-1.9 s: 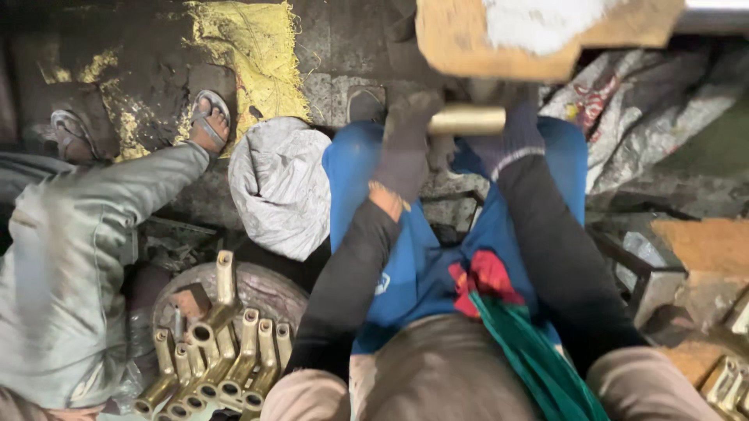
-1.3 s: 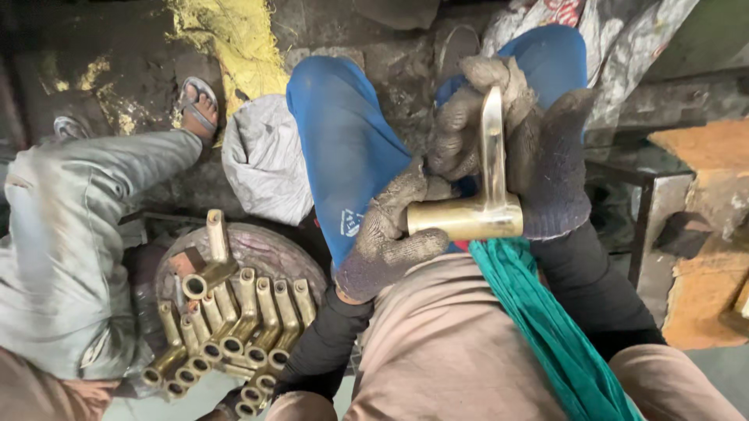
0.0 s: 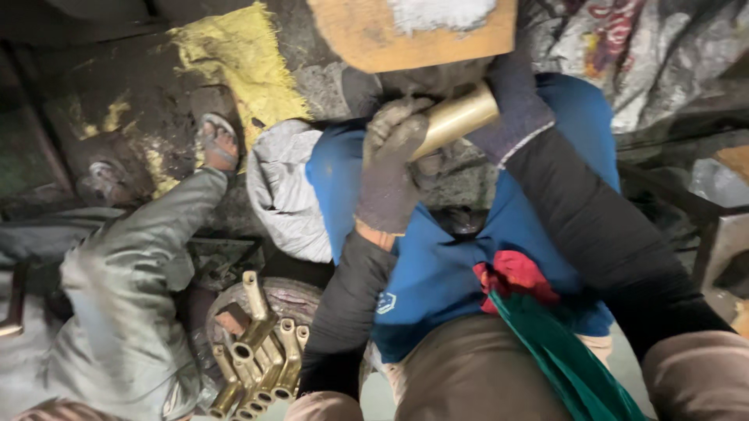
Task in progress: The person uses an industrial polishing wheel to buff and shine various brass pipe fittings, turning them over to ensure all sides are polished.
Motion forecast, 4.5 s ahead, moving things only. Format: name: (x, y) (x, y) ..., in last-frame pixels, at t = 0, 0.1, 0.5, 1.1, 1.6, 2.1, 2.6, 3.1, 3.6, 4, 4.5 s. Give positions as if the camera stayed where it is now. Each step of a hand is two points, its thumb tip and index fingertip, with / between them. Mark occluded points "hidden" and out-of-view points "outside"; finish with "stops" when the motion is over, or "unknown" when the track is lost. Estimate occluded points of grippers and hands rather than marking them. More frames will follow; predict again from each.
brass faucet body with spout: (454, 119) (453, 118) (455, 113) (512, 298) (517, 311) (466, 128) (448, 99) (453, 101) (465, 94) (479, 80) (472, 73)
left hand: (414, 126)/(424, 109) (416, 120)/(425, 105) (415, 116)/(416, 99) (477, 315)/(476, 271) (489, 346)/(484, 282) (416, 143)/(425, 134) (403, 107)/(408, 97) (405, 115)/(408, 103) (404, 125)/(419, 108) (409, 128)/(429, 119) (411, 126)/(431, 120)
right hand: (489, 30)/(449, 41) (488, 29)/(450, 39) (483, 21)/(450, 39) (547, 204)/(492, 161) (634, 224)/(511, 132) (492, 30)/(418, 46) (467, 15)/(409, 35) (499, 25)/(451, 36) (458, 74)/(470, 31) (464, 62)/(477, 27) (469, 53)/(480, 26)

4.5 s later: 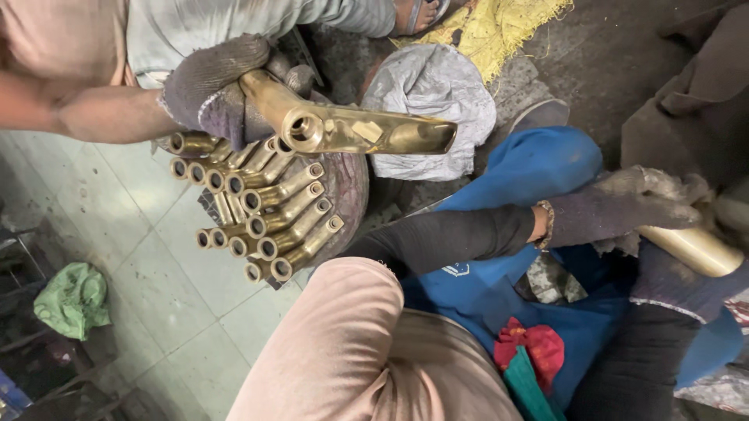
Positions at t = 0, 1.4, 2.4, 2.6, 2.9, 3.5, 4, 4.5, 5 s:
brass faucet body with spout: (691, 244) (680, 239) (688, 239) (692, 237) (693, 237) (689, 234) (693, 237) (687, 230) (694, 233)
left hand: (687, 226)/(672, 236) (704, 218)/(675, 234) (708, 212)/(679, 228) (707, 214)/(677, 230) (708, 212)/(676, 229) (708, 209)/(676, 227) (708, 208)/(675, 227) (714, 207)/(678, 226) (716, 208)/(677, 227)
right hand: (665, 230)/(690, 227) outside/(722, 221) (676, 242)/outside outside/(745, 215) outside/(745, 216) outside/(727, 212) (681, 236)/outside outside/(727, 202) outside/(739, 209)

